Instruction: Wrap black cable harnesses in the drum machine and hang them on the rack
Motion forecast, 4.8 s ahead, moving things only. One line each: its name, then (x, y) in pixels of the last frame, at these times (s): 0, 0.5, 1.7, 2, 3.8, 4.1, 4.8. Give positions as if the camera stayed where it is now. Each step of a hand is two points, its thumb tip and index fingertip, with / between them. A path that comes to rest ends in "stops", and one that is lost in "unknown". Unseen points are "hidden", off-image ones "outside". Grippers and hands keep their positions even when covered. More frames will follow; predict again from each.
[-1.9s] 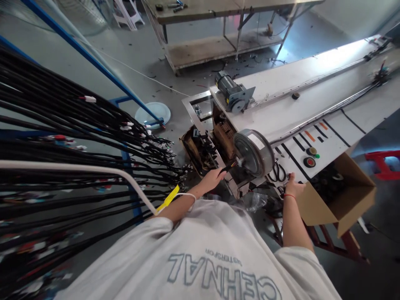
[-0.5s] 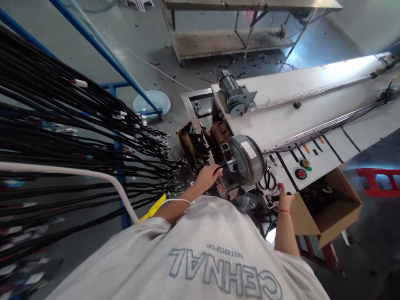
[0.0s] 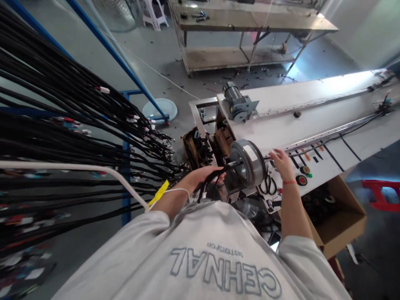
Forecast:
black cable harness: (220, 171) (268, 160) (271, 146) (217, 169) (221, 170) (224, 165) hidden
left hand: (224, 167)/(224, 175) (238, 173)/(233, 171) (219, 157)/(227, 152) (201, 172)/(213, 170) (210, 181)/(202, 186) (221, 167)/(217, 175) unknown
right hand: (270, 152)/(272, 152) (265, 168)/(261, 167) (263, 186)/(264, 189) (222, 176)/(221, 173) unknown

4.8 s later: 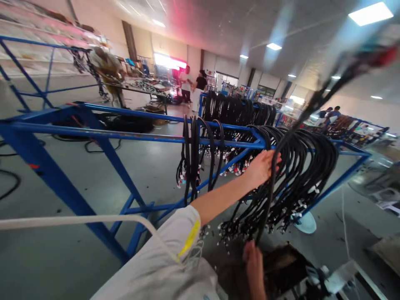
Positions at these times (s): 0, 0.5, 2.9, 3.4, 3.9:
black cable harness: (275, 163) (265, 144) hidden hidden hidden
black cable harness: hidden hidden outside (285, 262) outside
left hand: (268, 155)/(274, 162) (194, 174)/(196, 179) outside (281, 248)/(274, 247) outside

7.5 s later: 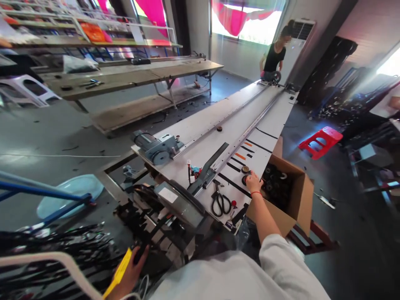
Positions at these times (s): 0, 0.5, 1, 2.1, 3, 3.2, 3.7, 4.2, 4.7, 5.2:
black cable harness: hidden (128, 262) hidden (162, 224) (154, 238) (157, 230) (151, 244) (152, 239) (163, 225) (161, 224)
right hand: (249, 176)/(250, 171) (248, 177)/(252, 172) (239, 189)/(253, 186) (234, 197)/(250, 197) stops

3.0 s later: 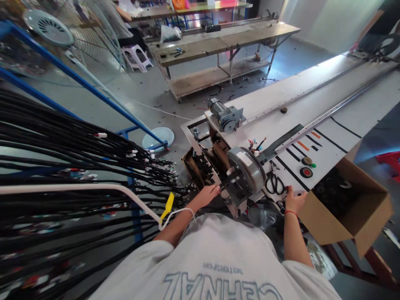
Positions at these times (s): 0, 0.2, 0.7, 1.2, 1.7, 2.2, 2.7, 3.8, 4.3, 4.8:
black cable harness: (222, 187) (224, 183) (217, 191) (219, 188) (228, 181) (227, 180) (220, 188) (224, 183) (214, 191) (222, 183)
left hand: (220, 186)/(217, 194) (222, 181)/(220, 192) (220, 198)/(212, 203) (220, 191)/(216, 197) (226, 181)/(223, 190) (226, 181)/(223, 190) (225, 197)/(217, 201) (226, 186)/(225, 187) (211, 196)/(209, 197) (223, 187)/(222, 189)

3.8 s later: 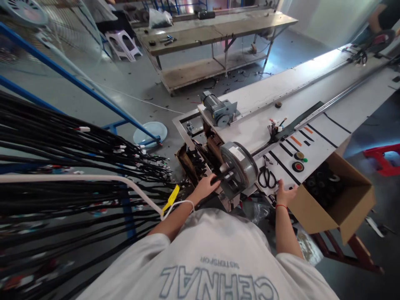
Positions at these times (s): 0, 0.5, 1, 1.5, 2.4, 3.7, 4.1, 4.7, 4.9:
black cable harness: (217, 178) (207, 186) (216, 178) (212, 184) (220, 174) (253, 148) (224, 177) (229, 175) (226, 174)
black scissors: (266, 174) (266, 174) (266, 174) (266, 174) (266, 174) (229, 197) (261, 192) (263, 183) (263, 183)
left hand: (219, 182)/(218, 183) (204, 191)/(202, 192) (216, 183)/(215, 185) (208, 193)/(204, 195) (218, 171)/(220, 177) (214, 159)/(211, 151) (226, 173)/(226, 179) (234, 175)/(231, 177) (227, 178)/(224, 174)
right hand: (281, 180)/(295, 185) (281, 180)/(294, 185) (281, 180)/(294, 185) (282, 181)/(294, 185) (254, 144)/(250, 148) (226, 183)/(225, 201) (253, 192)/(257, 200) (289, 168)/(292, 166) (298, 161)/(305, 156)

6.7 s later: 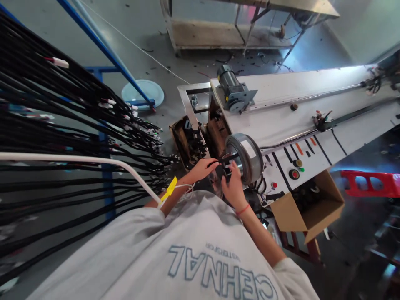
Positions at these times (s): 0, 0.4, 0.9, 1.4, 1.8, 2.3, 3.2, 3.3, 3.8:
black cable harness: (220, 161) (221, 160) (218, 167) (207, 171) (204, 174) (219, 165) (204, 173) (204, 171) (215, 167)
left hand: (218, 163)/(219, 165) (218, 163)/(220, 164) (219, 171)/(221, 167) (201, 177)/(198, 179) (200, 179)/(198, 181) (215, 170)/(214, 173) (198, 178)/(194, 179) (196, 176)/(193, 179) (212, 171)/(209, 175)
right hand: (226, 176)/(228, 168) (228, 165)/(230, 166) (222, 162)/(222, 152) unknown

